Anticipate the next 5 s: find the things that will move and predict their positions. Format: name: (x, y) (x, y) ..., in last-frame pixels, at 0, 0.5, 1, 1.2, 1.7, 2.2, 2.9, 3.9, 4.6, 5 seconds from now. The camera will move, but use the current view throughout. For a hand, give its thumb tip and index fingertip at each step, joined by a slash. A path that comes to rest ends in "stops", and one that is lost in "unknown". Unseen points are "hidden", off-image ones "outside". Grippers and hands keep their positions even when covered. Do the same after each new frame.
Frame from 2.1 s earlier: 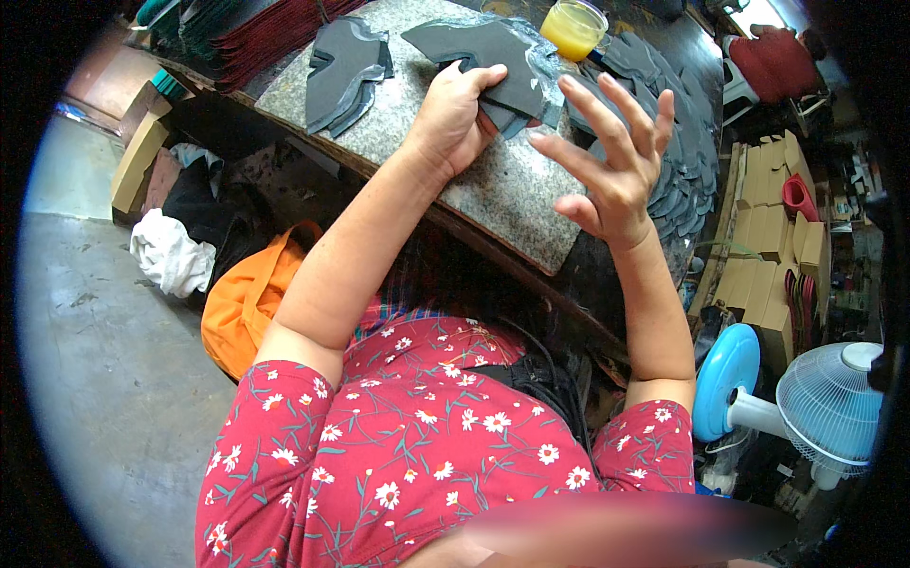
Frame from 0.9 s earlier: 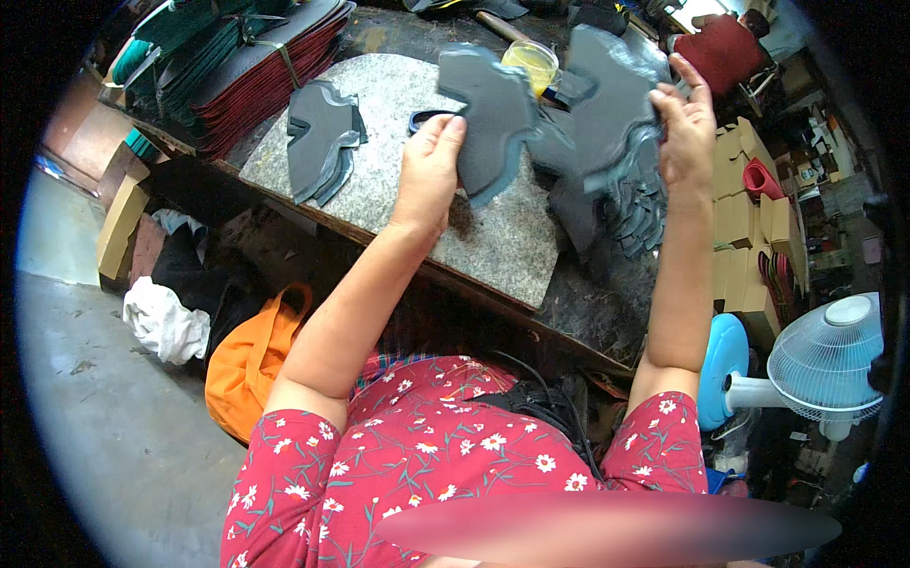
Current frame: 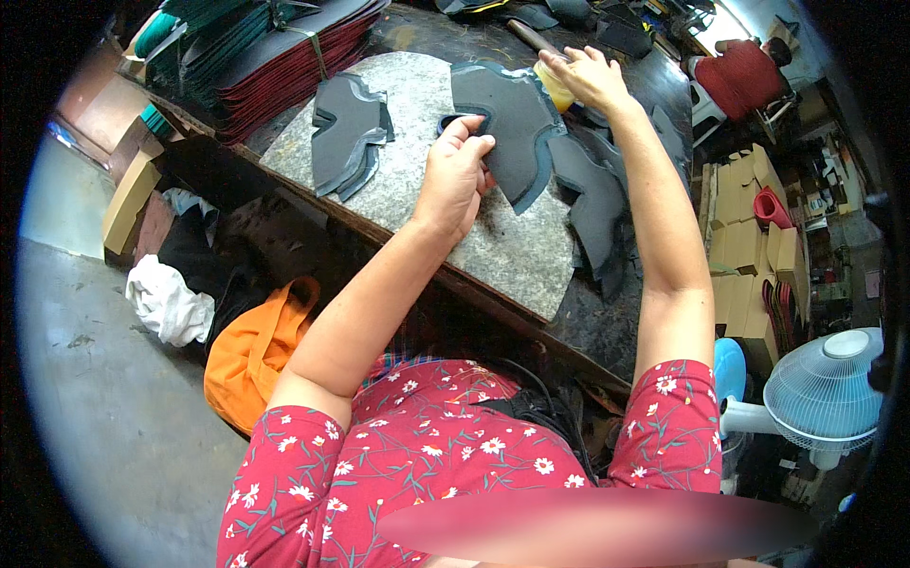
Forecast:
grey shoe-upper pieces with glued edge: (512, 128) (532, 147) (534, 194) (535, 210) (528, 213) (515, 191) (525, 195) (515, 174) (507, 137) (504, 137)
left hand: (488, 134)/(491, 117) (528, 155)/(516, 119) (544, 174)/(538, 132) (548, 190)/(547, 144) (534, 189)/(547, 157) (517, 157)/(528, 136) (532, 171)/(540, 137) (508, 132)/(507, 113) (526, 148)/(528, 140) (519, 143)/(523, 138)
right hand: (541, 59)/(560, 60) (598, 92)/(583, 90) (628, 167)/(584, 116) (634, 165)/(570, 127) (634, 155)/(557, 135) (646, 158)/(545, 168) (663, 157)/(578, 188) (551, 193)/(570, 121) (575, 187)/(551, 134) (623, 170)/(536, 142)

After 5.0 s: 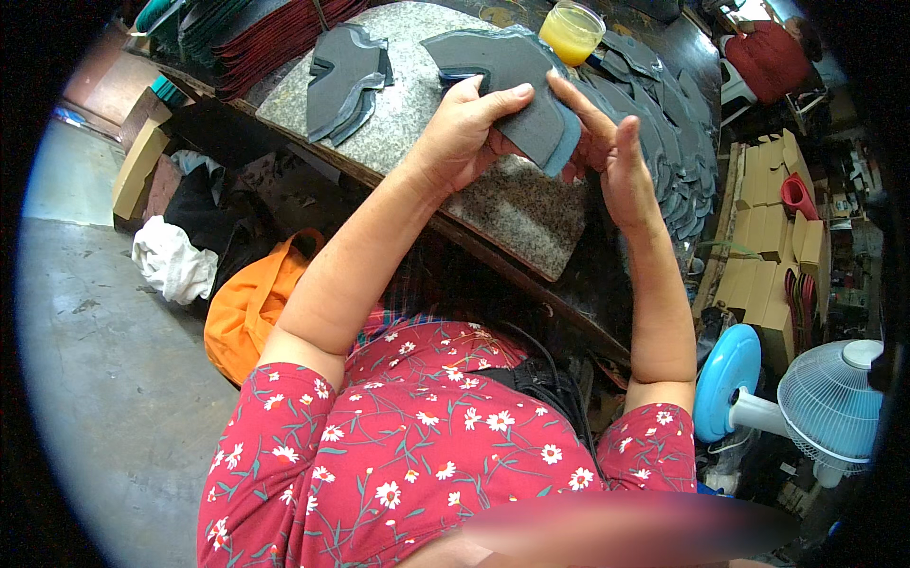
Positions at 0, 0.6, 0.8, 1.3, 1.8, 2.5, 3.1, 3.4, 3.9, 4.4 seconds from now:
grey shoe-upper pieces with glued edge: (512, 80) (484, 58) (485, 59) (504, 69) (553, 103) (476, 63) (487, 69) (488, 68) (558, 55) (621, 42)
clear jar of yellow glue: (572, 33) (572, 33) (572, 33) (572, 33) (572, 33) (571, 35) outside stops
left hand: (527, 84)/(534, 82) (507, 70)/(510, 63) (507, 71)/(509, 61) (520, 83)/(526, 77) (557, 134)/(557, 120) (496, 90)/(494, 100) (501, 96)/(502, 99) (504, 98)/(506, 103) (532, 101)/(518, 69) (542, 118)/(543, 94)
right hand: (643, 117)/(549, 87) (630, 140)/(541, 104) (580, 159)/(543, 101) (590, 172)/(550, 106) (625, 105)/(623, 66) (579, 34)/outside (605, 58)/(614, 14) (590, 49)/(598, 6) (579, 33)/outside (631, 29)/(660, 3)

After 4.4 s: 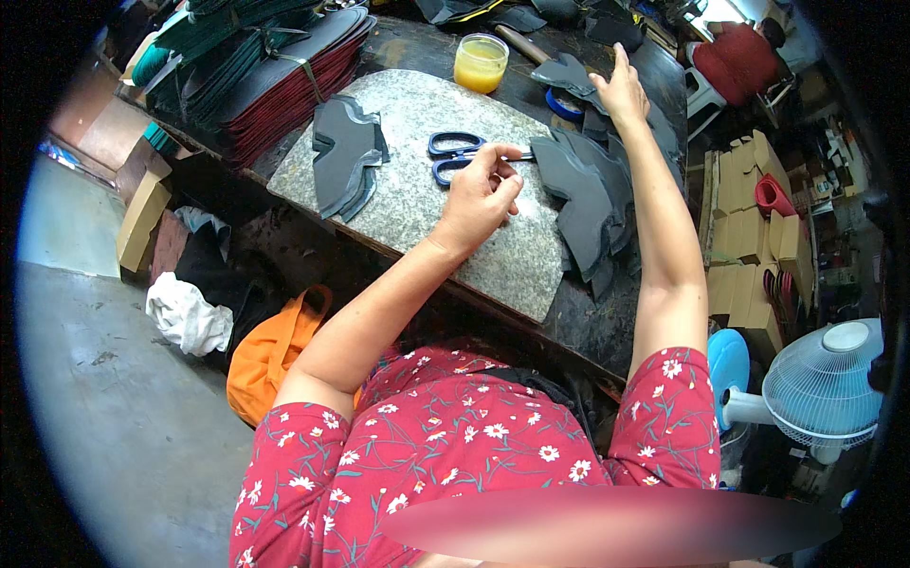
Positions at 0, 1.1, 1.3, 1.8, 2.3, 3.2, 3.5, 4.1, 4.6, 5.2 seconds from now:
clear jar of yellow glue: (481, 64) (481, 64) (481, 64) (481, 64) (467, 70) (526, 208) (522, 207) (518, 217) stops
blue jar lid: (564, 104) (554, 87) (537, 91) (492, 47) (475, 49) (541, 188) (535, 188) (530, 192) stops
left hand: (518, 180)/(517, 156) (535, 183)/(535, 166) (532, 183)/(532, 167) (530, 188)/(533, 173) (539, 198)/(540, 180) (538, 183)/(492, 142) (520, 185)/(485, 148) (530, 250)/(491, 149) (538, 246)/(508, 166) (534, 245)/(504, 165)
right hand: (595, 71)/(620, 41) (571, 100)/(552, 37) (537, 94)/(541, 28) (478, 31)/outside (458, 62)/(458, 12) (559, 179)/(571, 116) (546, 160)/(545, 116) (519, 237)/(540, 151) (542, 220)/(569, 187) (561, 230)/(526, 196)

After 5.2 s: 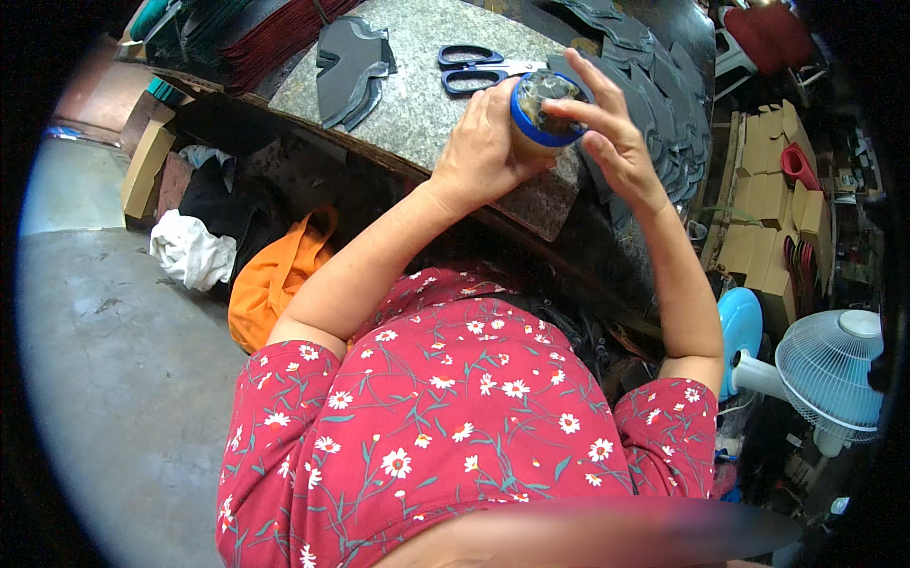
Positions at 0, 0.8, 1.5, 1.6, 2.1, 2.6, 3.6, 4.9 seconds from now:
clear jar of yellow glue: (537, 128) (540, 127) (538, 129) (539, 129) (538, 128) (541, 131) (536, 64) hidden
blue jar lid: (550, 106) (551, 109) (553, 110) (553, 110) (553, 109) (559, 120) (566, 44) hidden
left hand: (550, 162)/(519, 75) (552, 162)/(521, 75) (551, 161)/(522, 78) (551, 162)/(522, 77) (548, 165)/(515, 78) (554, 160)/(526, 78) (532, 148)/(483, 53) (491, 162)/(486, 139)
right hand: (579, 138)/(542, 103) (564, 178)/(583, 102) (692, 39)/(574, 37) (656, 34)/(553, 57) (622, 53)/(559, 79) (535, 162)/(549, 64) (534, 84)/outside outside

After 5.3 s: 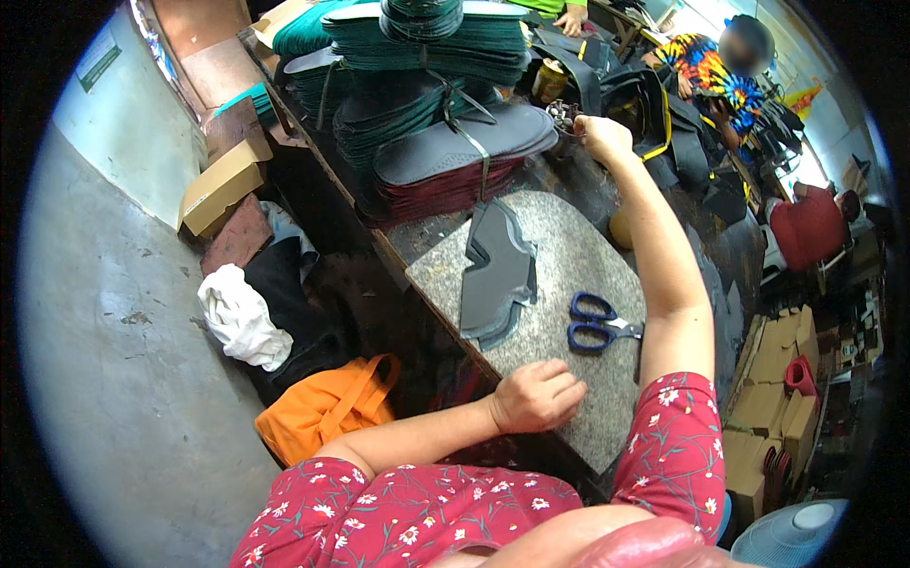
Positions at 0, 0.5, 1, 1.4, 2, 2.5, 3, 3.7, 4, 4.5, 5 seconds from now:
metal tin of tools: (562, 124) (577, 177) stops
thin metal tool: hidden hidden hidden hidden (592, 149) (610, 150) (596, 171) (611, 171) hidden hidden hidden
right hand: (584, 139)/(578, 132) (619, 176)/(616, 151) (623, 147)/(619, 127) (590, 141)/(582, 127) (600, 140)/(599, 126) (638, 137)/(634, 129) (598, 176)/(596, 160) (624, 164)/(615, 154) (574, 137)/(578, 129) (567, 146)/(570, 137) (647, 130)/(642, 122)

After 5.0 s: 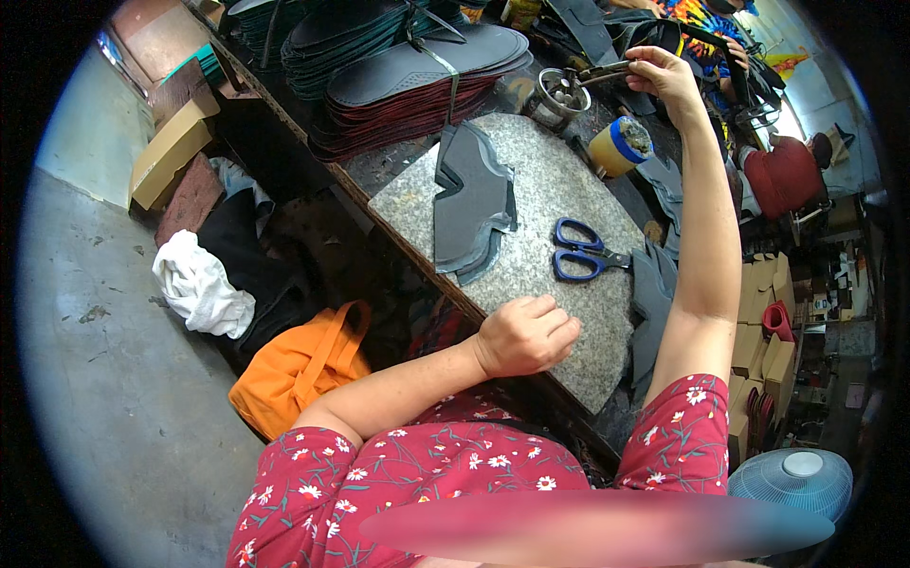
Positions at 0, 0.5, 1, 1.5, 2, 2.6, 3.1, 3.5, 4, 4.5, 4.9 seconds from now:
dark metal thread snips: (603, 71) (566, 75) (563, 88) hidden hidden hidden hidden hidden (580, 90) (600, 89) hidden
left hand: (565, 339)/(571, 327) (566, 341)/(566, 328) (566, 339)/(565, 332) (565, 338)/(560, 335) (601, 280)/(598, 263) (613, 262)/(608, 259) stops
right hand: (631, 59)/(624, 51) (581, 66)/(572, 54) (567, 99)/(555, 72) (563, 100)/(562, 89) (584, 83)/(580, 82) (600, 107)/(602, 100) (562, 103)/(571, 100) (570, 103)/(580, 100) (589, 74)/(587, 86) (631, 74)/(622, 81) (606, 106)/(610, 102)

